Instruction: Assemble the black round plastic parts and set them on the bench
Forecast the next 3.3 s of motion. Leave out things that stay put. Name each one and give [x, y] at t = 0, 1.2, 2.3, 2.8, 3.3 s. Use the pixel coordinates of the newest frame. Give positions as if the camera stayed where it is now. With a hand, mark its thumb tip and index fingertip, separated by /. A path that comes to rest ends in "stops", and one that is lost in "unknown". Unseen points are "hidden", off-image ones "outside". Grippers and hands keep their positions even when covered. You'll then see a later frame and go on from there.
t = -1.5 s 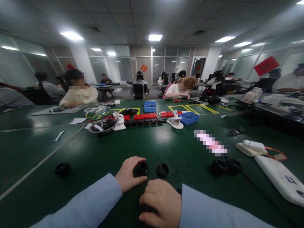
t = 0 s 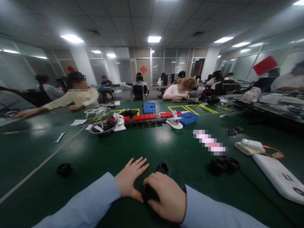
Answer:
black round plastic threaded fitting: [150, 193] hidden hidden [228, 182] [228, 182]

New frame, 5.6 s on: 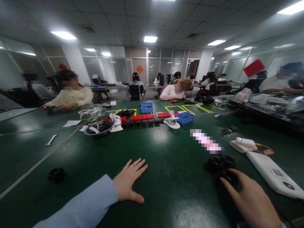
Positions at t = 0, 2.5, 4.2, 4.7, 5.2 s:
black plastic ring nut: hidden [180, 197] [176, 204] hidden hidden
black round plastic threaded fitting: [57, 175] hidden [153, 187] [147, 183] [142, 179]
right hand: [221, 177]/[227, 170] [174, 195]/[170, 187] [170, 199]/[165, 189] [140, 181]/[143, 174] [141, 183]/[143, 175]

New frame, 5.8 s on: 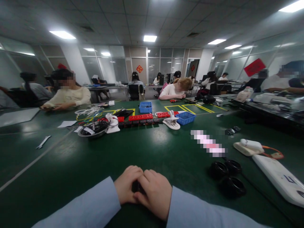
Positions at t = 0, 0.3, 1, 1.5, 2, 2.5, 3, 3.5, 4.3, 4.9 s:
black round plastic threaded fitting: [136, 186] [136, 187] [142, 186] [143, 186] [143, 187] [143, 186] [142, 190] [145, 187] stops
left hand: [143, 200]/[144, 185] [144, 201]/[144, 184] [137, 186]/[136, 170] [141, 192]/[154, 182] [144, 199]/[141, 184] [154, 198]/[139, 181] [134, 193]/[150, 190] [140, 195]/[147, 184] [152, 181]/[139, 172] [139, 194]/[150, 188]
right hand: [136, 196]/[138, 184] [138, 196]/[139, 187] [154, 164]/[147, 170] [152, 189]/[142, 178] [139, 207]/[142, 187] [138, 201]/[145, 186] [139, 204]/[143, 188] [139, 205]/[142, 186] [139, 203]/[144, 185] [138, 205]/[143, 187]

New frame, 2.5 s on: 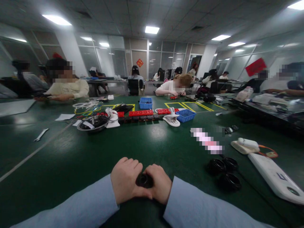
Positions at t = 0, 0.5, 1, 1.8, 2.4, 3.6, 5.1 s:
left hand: [155, 191]/[139, 175] [135, 186]/[151, 184] [141, 188]/[147, 178] [153, 175]/[140, 166] [140, 187]/[150, 182] [140, 185]/[147, 177] [155, 183]/[137, 176]

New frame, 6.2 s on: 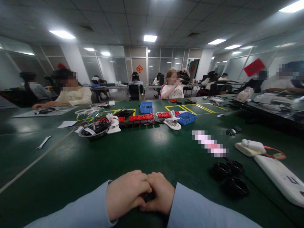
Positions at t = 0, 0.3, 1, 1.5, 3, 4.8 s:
black round plastic threaded fitting: [147, 196] [149, 193] [146, 189] [146, 196] [146, 190] [145, 187]
left hand: [144, 207]/[151, 197] [146, 200]/[147, 193] [155, 189]/[144, 180] [138, 200]/[156, 196] [149, 196]/[147, 184] [154, 192]/[143, 183]

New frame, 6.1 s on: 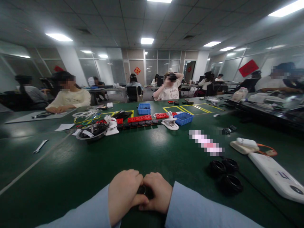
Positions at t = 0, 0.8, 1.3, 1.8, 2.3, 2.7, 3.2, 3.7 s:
left hand: [146, 200]/[139, 188] [141, 200]/[146, 188] [136, 198]/[150, 192] [139, 201]/[143, 192] [147, 200]/[138, 188] [149, 196]/[139, 187] [137, 199]/[152, 195] [140, 201]/[148, 195]

